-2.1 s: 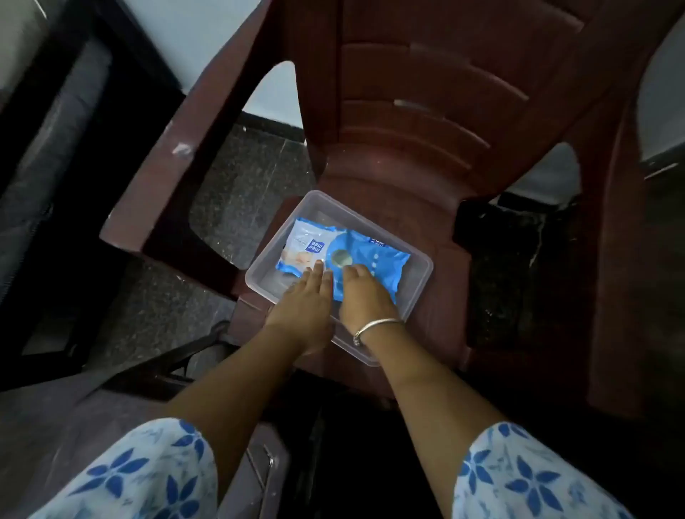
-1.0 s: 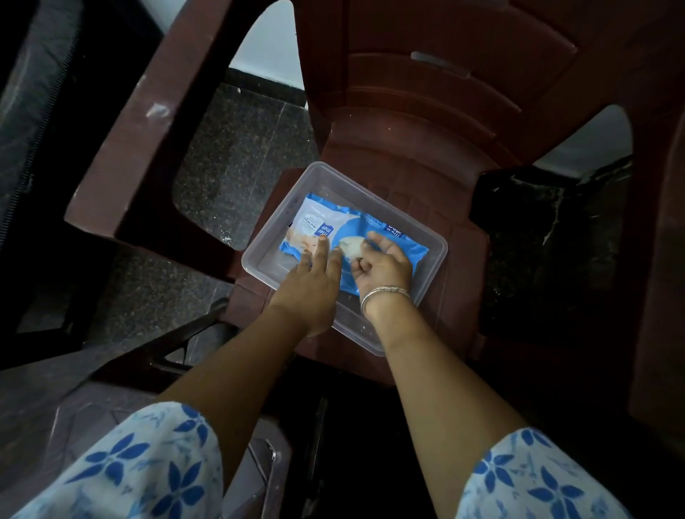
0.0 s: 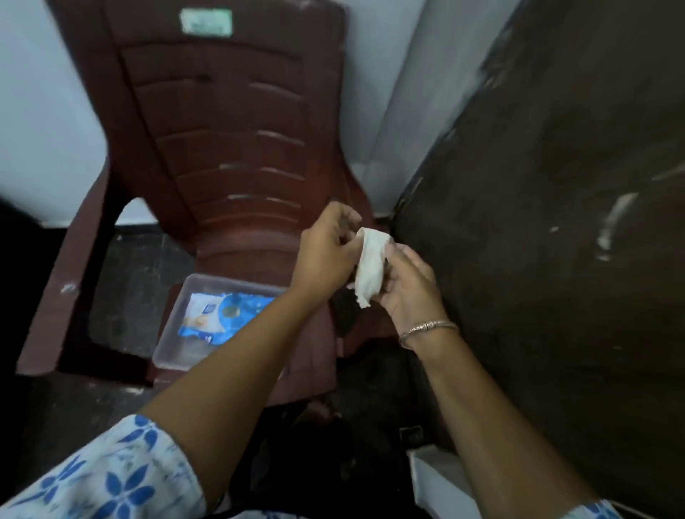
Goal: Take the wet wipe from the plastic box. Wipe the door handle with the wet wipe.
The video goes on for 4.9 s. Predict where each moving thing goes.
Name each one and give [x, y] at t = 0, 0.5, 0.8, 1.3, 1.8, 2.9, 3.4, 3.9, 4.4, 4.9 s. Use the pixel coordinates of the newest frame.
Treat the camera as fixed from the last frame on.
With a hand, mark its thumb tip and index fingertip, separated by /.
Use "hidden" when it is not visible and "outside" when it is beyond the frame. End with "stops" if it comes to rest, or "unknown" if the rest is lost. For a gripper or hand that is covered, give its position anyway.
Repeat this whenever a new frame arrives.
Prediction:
white wet wipe: [370, 265] outside outside hidden hidden outside outside outside outside outside
left hand: [364, 236]/[361, 226] outside unknown
right hand: [379, 246]/[367, 247] outside unknown

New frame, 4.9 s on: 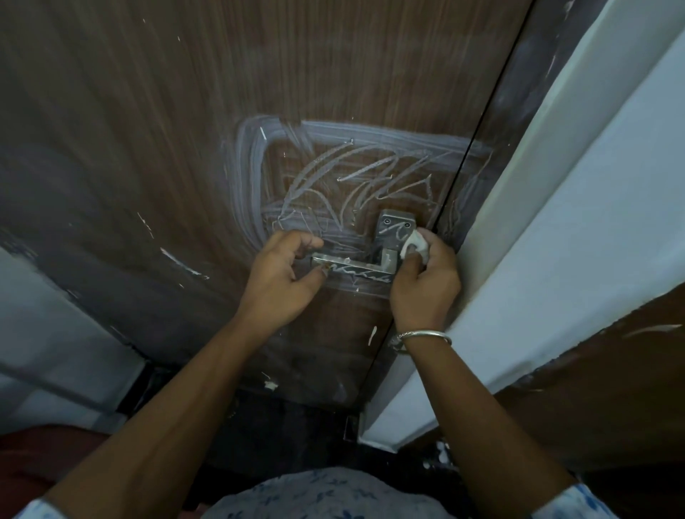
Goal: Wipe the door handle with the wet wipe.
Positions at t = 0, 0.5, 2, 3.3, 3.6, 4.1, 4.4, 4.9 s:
white wet wipe: [414, 245] [407, 273] [360, 288] [357, 259] [354, 261] [356, 287] [351, 274] [361, 256]
left hand: [322, 268]/[323, 243] [328, 270]/[318, 234] [325, 308]/[325, 294] [352, 279]/[354, 275] [330, 266]/[355, 262] [317, 265]/[361, 279] [304, 236]/[344, 258] [327, 216]/[361, 251]
right hand: [417, 251]/[419, 229] [407, 276]/[406, 258] [348, 291]/[355, 277] [395, 290]/[407, 272] stops

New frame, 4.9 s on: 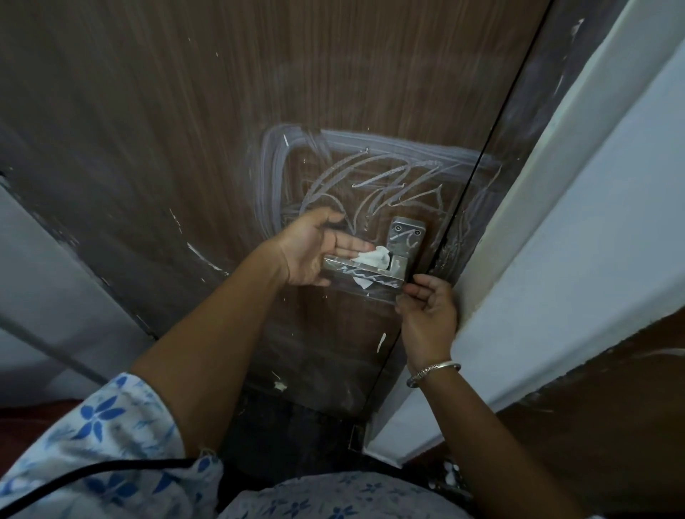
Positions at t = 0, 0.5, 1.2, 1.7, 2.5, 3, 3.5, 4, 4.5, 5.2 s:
white wet wipe: [371, 261] [371, 253] [380, 239] [380, 232] [401, 245] [427, 246] [401, 236] [411, 237] [412, 234] [402, 247]
left hand: [342, 221]/[372, 256] [371, 225]/[378, 243] [389, 241]/[386, 239] [393, 232]/[388, 227] [390, 211]/[414, 221] [339, 225]/[350, 228] [323, 239]/[335, 242] [316, 244]/[325, 254] [318, 249]/[327, 245] [321, 254]/[329, 256]
right hand: [399, 295]/[413, 276] [396, 287]/[410, 271] [408, 279]/[419, 261] [405, 262]/[413, 244] [409, 232]/[417, 227] [420, 240]/[432, 233] [402, 241]/[402, 246] [408, 240]/[404, 255] [410, 238]/[405, 249] [403, 249]/[407, 261]

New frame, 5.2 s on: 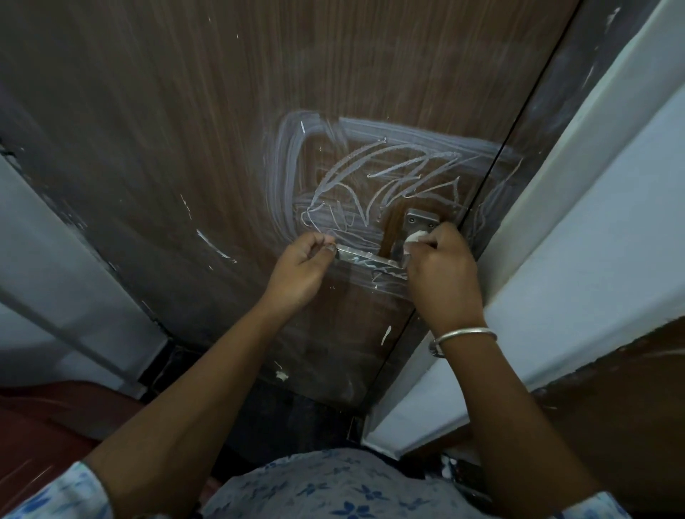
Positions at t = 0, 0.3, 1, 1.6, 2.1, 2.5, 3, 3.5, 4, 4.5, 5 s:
white wet wipe: [415, 239] [415, 239] [426, 238] [398, 248] [428, 257] [428, 261] [415, 283] [397, 285] [399, 284] [392, 283] [392, 284]
left hand: [332, 243]/[341, 246] [337, 245]/[344, 241] [328, 247]/[327, 242] [324, 251]/[323, 245] [322, 259]/[324, 256] [327, 265]/[328, 263] [327, 266]/[329, 264] [329, 267]/[331, 266] [326, 268]/[326, 265] [333, 274]/[334, 272] [338, 284]/[341, 284]
right hand: [415, 241]/[420, 253] [418, 251]/[417, 257] [438, 249]/[431, 234] [421, 251]/[412, 249] [431, 258]/[426, 251] [428, 255]/[430, 252] [416, 269]/[419, 269] [395, 276]/[412, 267] [397, 277]/[412, 270] [394, 275]/[408, 271] [390, 279]/[404, 278]

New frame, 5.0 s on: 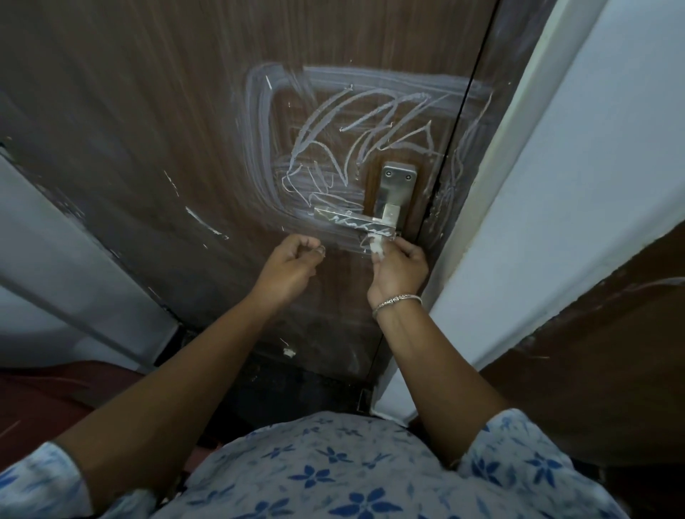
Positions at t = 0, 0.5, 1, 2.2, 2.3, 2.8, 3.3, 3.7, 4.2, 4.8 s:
white wet wipe: [377, 244] [394, 244] [381, 248] [361, 236] [364, 233] [370, 205] [370, 209] [355, 226] [329, 184] [386, 204]
left hand: [321, 246]/[323, 245] [318, 242]/[320, 242] [325, 235]/[328, 238] [366, 241]/[361, 238] [364, 238]/[360, 233] [367, 254]/[362, 240] [365, 257]/[372, 217] [355, 258]/[359, 233] [313, 207]/[325, 167] [308, 221]/[318, 194]
right hand: [376, 240]/[388, 236] [397, 242]/[404, 241] [382, 242]/[394, 238] [365, 240]/[374, 234] [371, 248]/[375, 238] [390, 262]/[393, 251] [382, 237]/[399, 209] [383, 242]/[399, 215] [356, 202]/[381, 157] [405, 205]/[395, 187]

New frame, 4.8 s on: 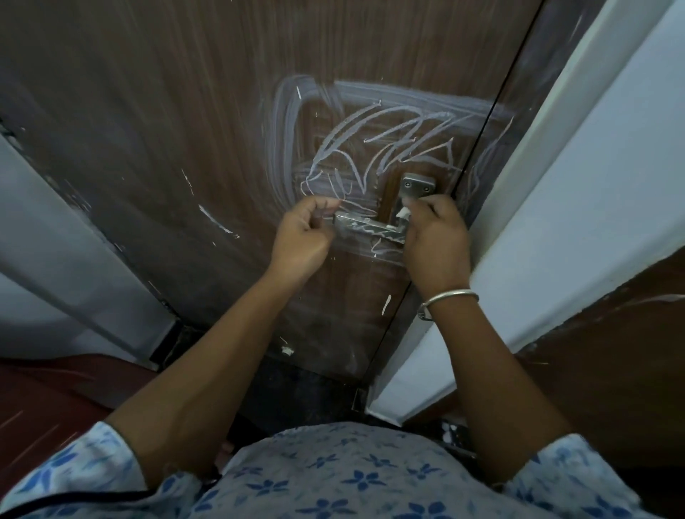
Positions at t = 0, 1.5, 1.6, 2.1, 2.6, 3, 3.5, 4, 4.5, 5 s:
white wet wipe: [404, 213] [404, 226] [399, 224] [369, 222] [360, 220] [342, 215] [309, 222] [313, 209] [329, 220] [330, 227]
left hand: [328, 227]/[339, 201] [321, 234]/[326, 210] [319, 235]/[323, 210] [315, 240]/[319, 215] [297, 241]/[298, 214] [293, 244]/[295, 218] [298, 225]/[302, 213] [313, 217]/[309, 197] [326, 219]/[328, 201] [331, 227]/[335, 210]
right hand: [423, 216]/[413, 198] [427, 230]/[408, 215] [421, 228]/[402, 215] [392, 227]/[376, 220] [376, 216]/[363, 212] [359, 209]/[347, 207] [326, 227]/[319, 219] [309, 268]/[318, 248] [323, 268]/[328, 259] [334, 244]/[331, 224]

